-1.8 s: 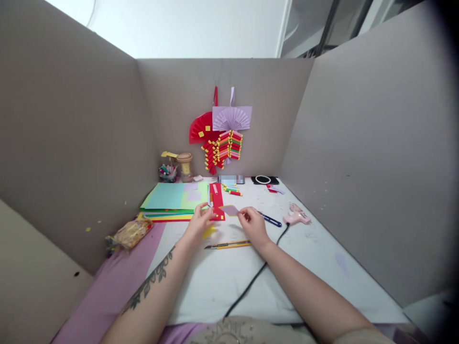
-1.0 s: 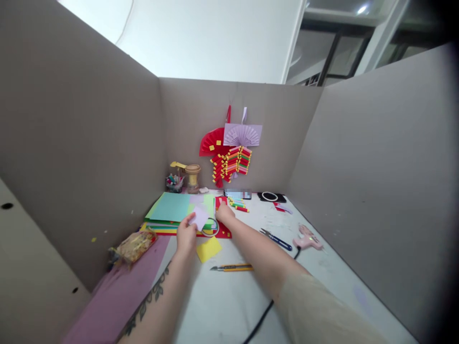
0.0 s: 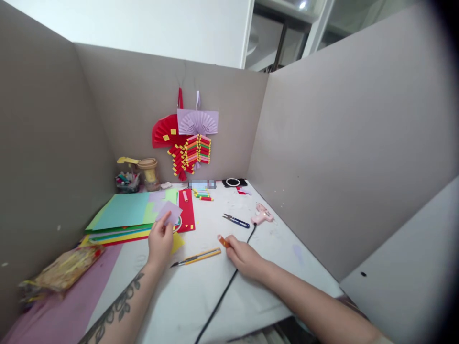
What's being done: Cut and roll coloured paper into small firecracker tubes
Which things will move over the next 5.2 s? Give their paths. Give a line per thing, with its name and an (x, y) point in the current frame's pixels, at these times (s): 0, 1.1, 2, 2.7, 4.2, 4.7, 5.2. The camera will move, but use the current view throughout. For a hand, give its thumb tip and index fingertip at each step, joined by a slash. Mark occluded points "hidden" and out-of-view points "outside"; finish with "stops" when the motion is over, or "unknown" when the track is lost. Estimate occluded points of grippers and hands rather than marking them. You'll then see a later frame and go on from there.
lilac paper square: (169, 212) (177, 226) (190, 220) (194, 216) (194, 215) (189, 219) (190, 223)
orange paper tube: (223, 241) (181, 238) hidden (193, 227) (192, 227) (194, 231) (195, 232)
left hand: (172, 223)/(170, 212) (175, 226)/(176, 214) (193, 242)/(198, 224) (181, 228)/(182, 225) (167, 220)/(171, 220) (191, 234)/(192, 231) (192, 235)/(193, 230)
right hand: (230, 249)/(227, 249) (194, 234)/(191, 233) (202, 226)/(204, 225) (205, 225)/(206, 223) (205, 222)/(207, 221) (203, 226)/(203, 224) (202, 228)/(202, 224)

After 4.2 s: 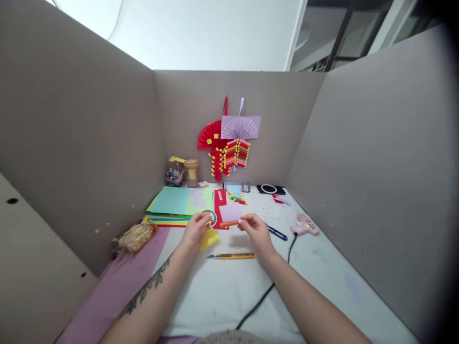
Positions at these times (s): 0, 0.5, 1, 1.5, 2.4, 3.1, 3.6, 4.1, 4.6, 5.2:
lilac paper square: (231, 212) (227, 216) (227, 219) (227, 218) (230, 219) (230, 220) stops
left hand: (208, 213)/(210, 214) (228, 229)/(228, 227) (228, 230)/(229, 226) (228, 229)/(228, 228) (231, 232)/(229, 223) (230, 230)/(229, 225) (230, 231)/(229, 228) (231, 231)/(227, 228) (231, 231)/(231, 230) (230, 230)/(232, 225)
right hand: (242, 221)/(242, 220) (239, 224)/(239, 223) (238, 225)/(238, 223) (238, 225)/(239, 222) (237, 226)/(237, 224) (236, 228)/(235, 226) (236, 228)/(234, 227) (235, 228)/(235, 227) (236, 227)/(241, 216) (238, 227)/(240, 223)

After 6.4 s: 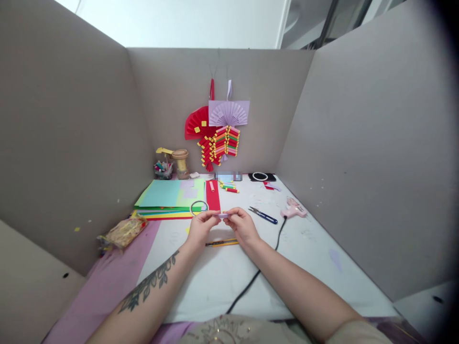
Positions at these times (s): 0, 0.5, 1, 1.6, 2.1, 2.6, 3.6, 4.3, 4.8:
left hand: (218, 218)/(220, 214) (217, 218)/(218, 213) (218, 218)/(218, 214) (219, 219)/(219, 216) (217, 213)/(216, 212) (219, 215)/(219, 212) (219, 214)/(218, 211) (218, 213)/(217, 212) (222, 226)/(225, 224)

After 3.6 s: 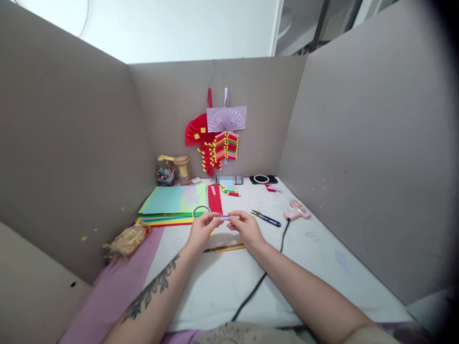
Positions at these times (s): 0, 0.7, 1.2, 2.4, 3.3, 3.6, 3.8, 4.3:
orange paper tube: hidden hidden hidden (215, 232) (225, 218) (229, 214) stops
left hand: (221, 219)/(220, 216) (220, 218)/(219, 216) (224, 230)/(227, 228) (221, 218)/(221, 217) (222, 223)/(223, 220) stops
right hand: (229, 217)/(229, 215) (229, 217)/(229, 215) (225, 224)/(225, 224) (227, 223)/(226, 211) (226, 222)/(226, 217) stops

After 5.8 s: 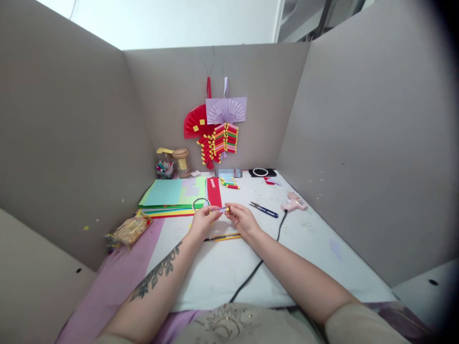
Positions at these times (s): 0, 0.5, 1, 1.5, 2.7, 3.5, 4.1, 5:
lilac paper square: (222, 210) (222, 210) (223, 212) (223, 213) (225, 212) (219, 212) (221, 222) (220, 221)
right hand: (228, 208)/(227, 205) (228, 210)/(229, 208) (225, 213)/(226, 212) (226, 213)/(226, 212) (229, 212)/(229, 208) (221, 215)/(222, 213) (226, 231)/(218, 204) (225, 229)/(217, 204)

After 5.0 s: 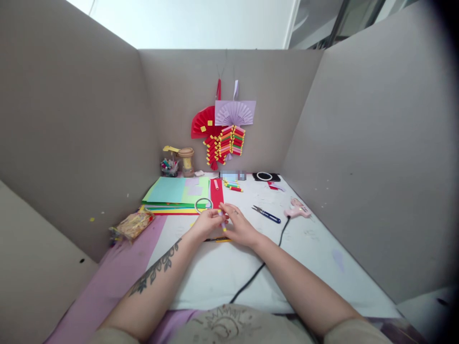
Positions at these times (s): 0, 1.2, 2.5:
pink hot glue gun: (298, 209) (298, 209) (296, 192)
right hand: (227, 230)/(220, 205) (228, 227)/(227, 200) (294, 195)/(295, 193)

